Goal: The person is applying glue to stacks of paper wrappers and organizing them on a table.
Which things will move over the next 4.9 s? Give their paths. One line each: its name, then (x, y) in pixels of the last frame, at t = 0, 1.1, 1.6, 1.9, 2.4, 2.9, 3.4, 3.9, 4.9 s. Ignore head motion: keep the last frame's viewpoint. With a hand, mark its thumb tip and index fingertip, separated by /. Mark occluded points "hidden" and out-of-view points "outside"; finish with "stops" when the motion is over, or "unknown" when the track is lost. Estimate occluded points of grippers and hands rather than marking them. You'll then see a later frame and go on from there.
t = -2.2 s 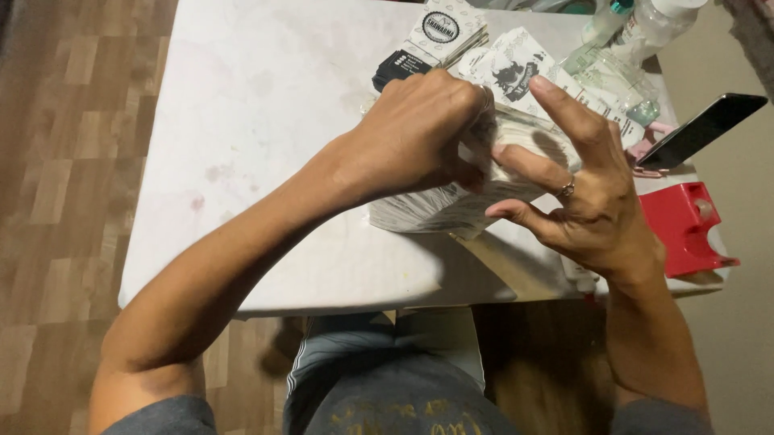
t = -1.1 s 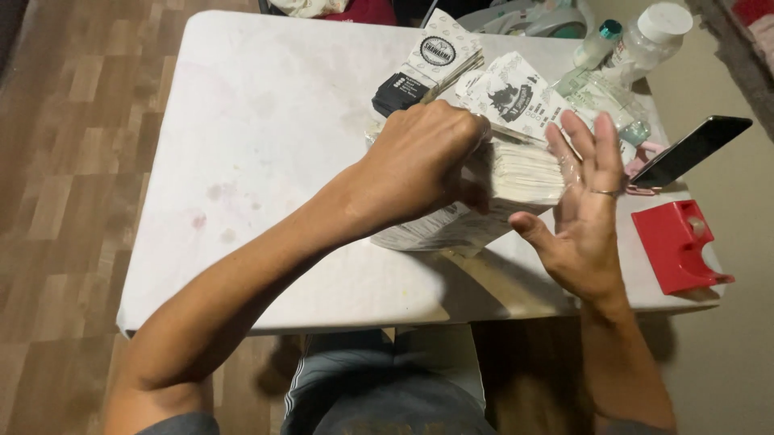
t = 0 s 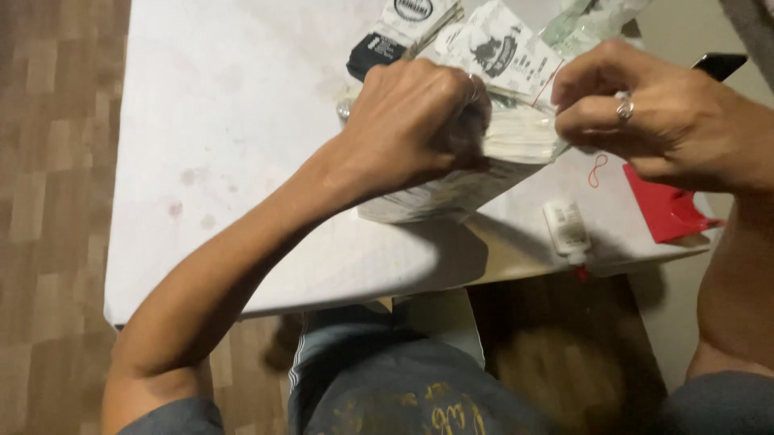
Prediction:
stack of printed paper wrappers in a clear plastic bag: (450, 167) (439, 162) (385, 206) (389, 202) (394, 207) (390, 202) (386, 201) (391, 208) (380, 198)
left hand: (468, 167)/(465, 130) (457, 126)/(452, 121) (342, 167)/(330, 176) (339, 173)/(320, 174) (357, 170)/(342, 134) (392, 190)/(394, 165) (365, 170)/(350, 132) (360, 167)/(360, 125) (338, 144)/(337, 124)
right hand: (581, 153)/(555, 140) (480, 193)/(490, 142) (426, 227)/(426, 194) (424, 215)/(425, 205) (426, 214)/(427, 209) (395, 199)/(406, 165) (405, 214)/(442, 163) (423, 219)/(464, 169) (391, 258)/(421, 189)

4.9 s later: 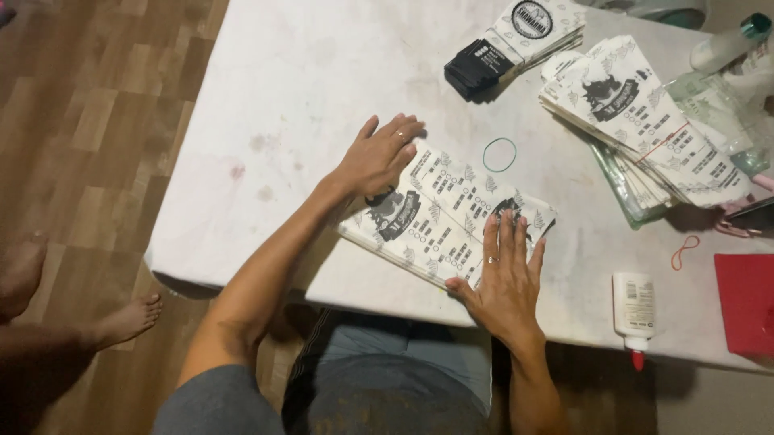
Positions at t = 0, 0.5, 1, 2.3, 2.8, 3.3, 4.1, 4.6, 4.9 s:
stack of printed paper wrappers in a clear plastic bag: (445, 215) (439, 230) (453, 236) (567, 196) (549, 200) (553, 193) (569, 201) (567, 202) (574, 210)
left hand: (418, 146)/(420, 124) (393, 178)/(385, 165) (381, 276)/(406, 228) (562, 195)/(574, 121) (581, 185)/(592, 125) (624, 153)/(603, 108) (580, 218)/(612, 117) (596, 209)/(614, 125) (598, 218)/(606, 151)
right hand: (442, 283)/(492, 218) (465, 306)/(484, 230) (380, 346)/(392, 288) (657, 188)/(732, 146) (573, 196)/(635, 120) (662, 146)/(687, 136) (605, 185)/(668, 149) (706, 212)/(749, 193) (739, 210)/outside

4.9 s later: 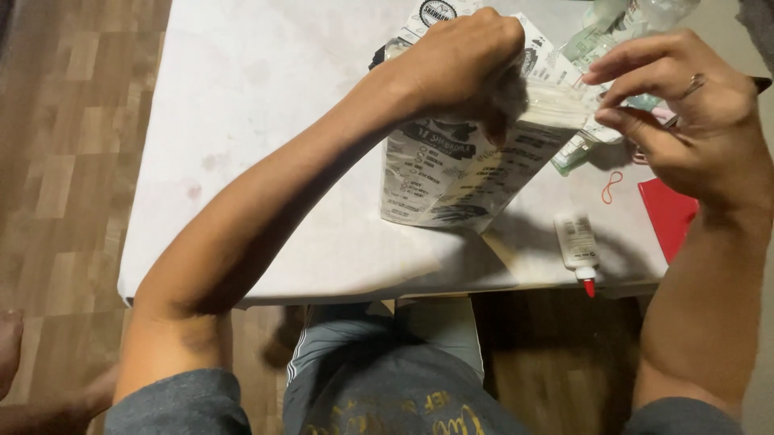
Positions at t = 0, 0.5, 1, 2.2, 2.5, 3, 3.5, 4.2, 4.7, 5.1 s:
stack of printed paper wrappers in a clear plastic bag: (474, 147) (475, 157) (478, 166) (391, 150) (372, 185) (370, 210) stops
left hand: (499, 152)/(490, 95) (501, 159)/(488, 111) (506, 179)/(490, 117) (371, 74)/(342, 86) (328, 135)/(318, 121) (343, 153)/(328, 147) (347, 153)/(326, 124) (461, 201)/(454, 192) (463, 199)/(458, 193) (465, 202)/(461, 197)
right hand: (584, 113)/(602, 99) (589, 156)/(590, 138) (603, 169)/(593, 164) (485, 225)/(495, 176) (468, 221)/(474, 198) (479, 195)/(474, 194) (462, 209)/(464, 199) (469, 219)/(472, 207) (472, 212)/(473, 210) (465, 210)/(468, 203)

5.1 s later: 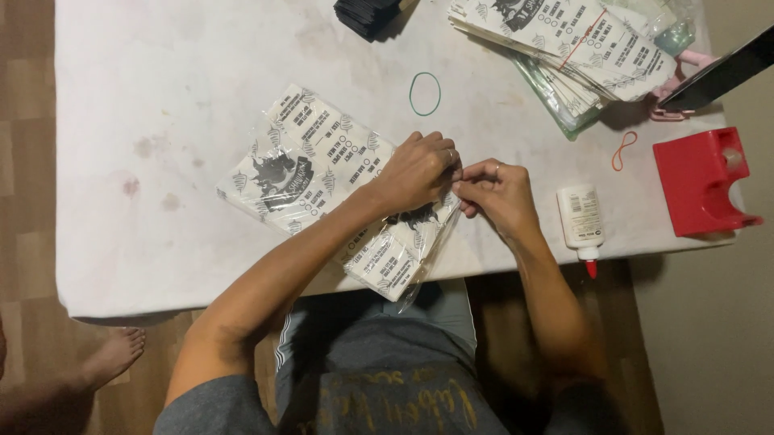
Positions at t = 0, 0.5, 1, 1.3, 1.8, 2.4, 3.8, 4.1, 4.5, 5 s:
left hand: (456, 175)/(452, 170) (459, 180)/(449, 173) (455, 185)/(450, 171) (458, 180)/(454, 171) (452, 184)/(447, 171) (427, 186)/(433, 162) (433, 161)/(432, 153) (431, 168)/(427, 158) (444, 179)/(440, 163) (444, 176)/(439, 164)
right hand: (457, 186)/(460, 177) (461, 173)/(469, 178) (474, 174)/(474, 175) (465, 205)/(466, 193) (464, 213)/(469, 183) (443, 205)/(456, 174) (448, 180)/(458, 165) (470, 166)/(480, 151) outside/(765, 13) unknown

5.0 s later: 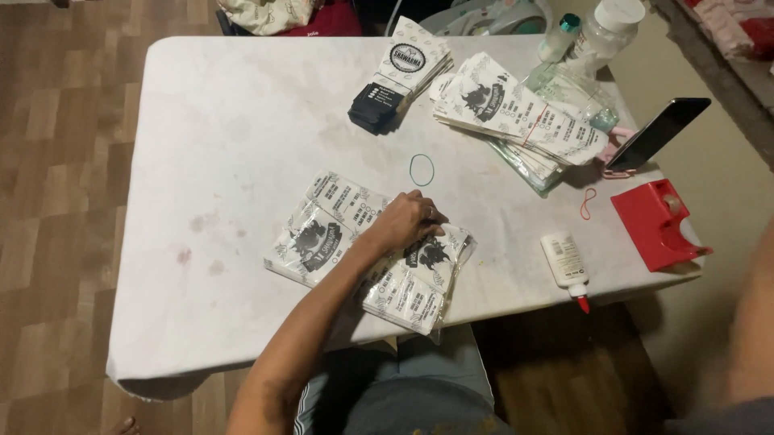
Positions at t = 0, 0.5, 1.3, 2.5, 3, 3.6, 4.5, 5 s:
stack of printed paper wrappers in a clear plastic bag: (369, 251) (371, 251) (369, 248) (378, 256) (379, 252) (388, 249) (376, 254) (382, 252)
left hand: (445, 235)/(440, 225) (443, 231)/(443, 223) (450, 226)/(445, 215) (355, 210)/(311, 194) (346, 183)/(313, 197) (336, 167)/(309, 202) (462, 236)/(457, 224) (467, 230)/(462, 225)

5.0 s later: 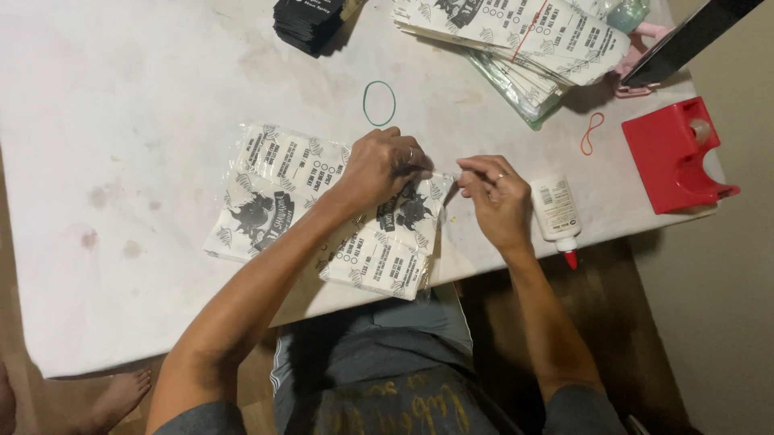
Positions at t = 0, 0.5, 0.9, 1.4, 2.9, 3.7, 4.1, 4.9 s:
right hand: (465, 169)/(459, 166) (445, 170)/(443, 170) (452, 169)/(451, 172) (457, 175)/(458, 174) (727, 173)/(716, 178) (743, 190)/(740, 201) (743, 202)/(752, 208) (723, 214)/(730, 217)

